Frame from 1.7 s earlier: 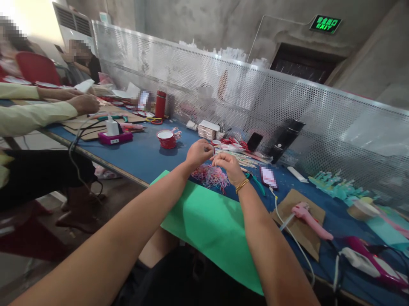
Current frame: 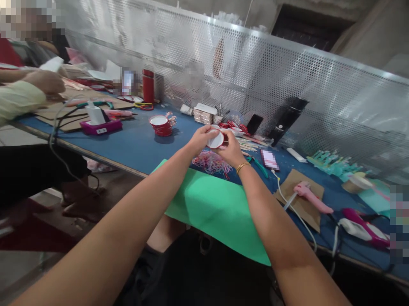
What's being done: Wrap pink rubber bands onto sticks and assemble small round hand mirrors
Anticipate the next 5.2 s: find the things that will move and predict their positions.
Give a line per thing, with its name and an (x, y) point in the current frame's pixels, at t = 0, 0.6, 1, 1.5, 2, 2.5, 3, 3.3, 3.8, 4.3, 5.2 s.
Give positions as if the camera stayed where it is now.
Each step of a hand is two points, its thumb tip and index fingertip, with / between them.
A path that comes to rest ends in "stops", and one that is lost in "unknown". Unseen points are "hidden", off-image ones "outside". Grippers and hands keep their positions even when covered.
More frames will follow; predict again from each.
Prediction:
small round red-rimmed mirror with stick handle: (215, 139) (216, 137) (219, 138) (220, 141) (221, 143) (220, 143) (223, 141) (222, 141) (210, 132) (209, 132) (217, 136)
left hand: (221, 132)/(217, 133) (218, 130)/(217, 131) (224, 142)/(225, 131) (222, 150)/(226, 133) (220, 151)/(226, 136) (223, 152)/(226, 136) (225, 151)/(226, 133) (224, 151)/(225, 132) (213, 136)/(212, 123) (211, 136)/(211, 124) (225, 148)/(223, 145)
right hand: (210, 148)/(218, 134) (227, 135)/(227, 137) (225, 139)/(226, 136) (226, 139)/(226, 137) (226, 141)/(225, 141) (225, 142)/(224, 139) (228, 140)/(226, 138) (228, 140)/(226, 139) (225, 142)/(227, 144) (223, 165)/(219, 159) (224, 142)/(225, 144)

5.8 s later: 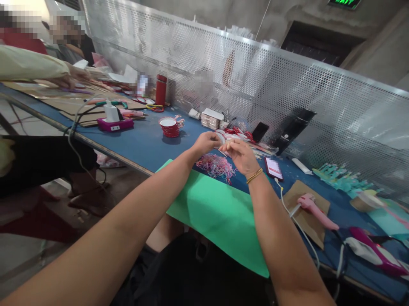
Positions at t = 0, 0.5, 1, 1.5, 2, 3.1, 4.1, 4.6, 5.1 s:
small round red-rimmed mirror with stick handle: (220, 139) (222, 141) (222, 146) (222, 146) (222, 147) (220, 143) (226, 145) stops
left hand: (220, 145)/(218, 146) (220, 145)/(223, 140) (224, 142)/(224, 139) (224, 142)/(224, 139) (225, 140)/(224, 141) (222, 135)/(218, 140) (225, 153)/(230, 138) stops
right hand: (229, 142)/(225, 149) (226, 147)/(237, 133) (216, 159)/(225, 137) (215, 159)/(224, 137) (215, 158)/(224, 138) (228, 143)/(230, 145) (231, 148)/(232, 143) stops

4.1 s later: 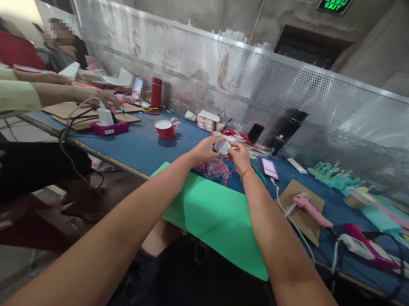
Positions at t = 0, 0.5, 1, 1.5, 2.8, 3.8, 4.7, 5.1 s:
small round red-rimmed mirror with stick handle: (222, 147) (222, 148) (223, 148) (217, 145) (214, 141) stops
left hand: (222, 155)/(227, 140) (222, 156)/(227, 140) (223, 156)/(228, 141) (217, 145)/(218, 139) (209, 142)/(213, 141) (209, 140)/(212, 131) stops
right hand: (228, 150)/(229, 145) (228, 151)/(229, 147) (228, 150)/(229, 146) (225, 147)/(224, 146) (225, 161)/(223, 162) (225, 156)/(224, 157) (222, 157)/(221, 158) (223, 158)/(221, 159)

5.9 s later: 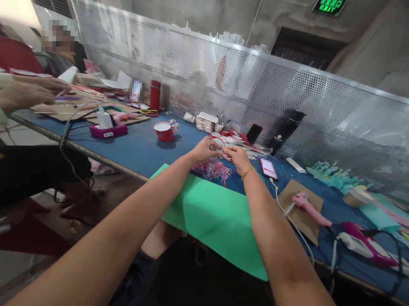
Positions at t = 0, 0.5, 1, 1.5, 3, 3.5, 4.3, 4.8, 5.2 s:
left hand: (221, 156)/(220, 150) (221, 159)/(223, 156) (223, 149)/(222, 149) (218, 148)/(218, 150) (224, 149)/(219, 143) (223, 147)/(219, 143) (225, 147)/(221, 147) (225, 145)/(220, 146) (222, 140)/(216, 142)
right hand: (221, 149)/(224, 151) (232, 142)/(235, 144) (224, 145)/(226, 148) (227, 146)/(227, 150) (212, 160)/(223, 140) (212, 159)/(223, 139) (211, 160)/(222, 140) (213, 158)/(223, 139) (222, 147)/(225, 145)

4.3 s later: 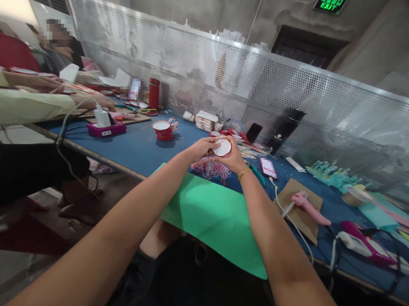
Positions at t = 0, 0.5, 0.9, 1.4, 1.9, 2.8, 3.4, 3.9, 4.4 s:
small round red-rimmed mirror with stick handle: (222, 148) (223, 146) (220, 141) (215, 139) (215, 141) (216, 141) (212, 145) (217, 146) (213, 139)
left hand: (224, 146)/(220, 146) (224, 144)/(219, 145) (222, 139)/(215, 141) (214, 142)/(213, 142) (212, 142)/(211, 142) (212, 141)/(211, 142) (212, 147)/(212, 145) (221, 151)/(220, 151) (213, 145)/(213, 147)
right hand: (211, 159)/(221, 139) (212, 157)/(222, 138) (221, 145)/(225, 144) (226, 150)/(226, 150) (227, 155)/(225, 155) (227, 157)/(228, 161) (221, 149)/(224, 148) (219, 150)/(221, 149) (217, 152)/(218, 153)

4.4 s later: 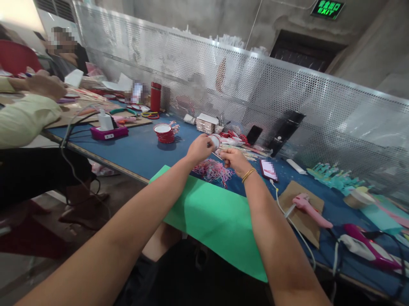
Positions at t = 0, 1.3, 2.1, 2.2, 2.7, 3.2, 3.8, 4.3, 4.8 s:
small round red-rimmed mirror with stick handle: (214, 142) (216, 144) (224, 152) (224, 151) (225, 152) (225, 152) (225, 151) (224, 150) (220, 149)
left hand: (214, 148)/(214, 150) (215, 146)/(213, 144) (224, 153)/(219, 151) (223, 152)/(220, 149) (225, 154)/(223, 154) (223, 154)/(224, 153) (223, 153)/(223, 152) (224, 152)/(220, 151) (218, 149)/(216, 150)
right hand: (218, 155)/(220, 156) (217, 159)/(229, 139) (213, 162)/(221, 143) (214, 160)/(222, 141) (213, 164)/(219, 145) (213, 164)/(216, 145) (213, 163)/(219, 144) (217, 159)/(220, 144) (231, 144)/(227, 147)

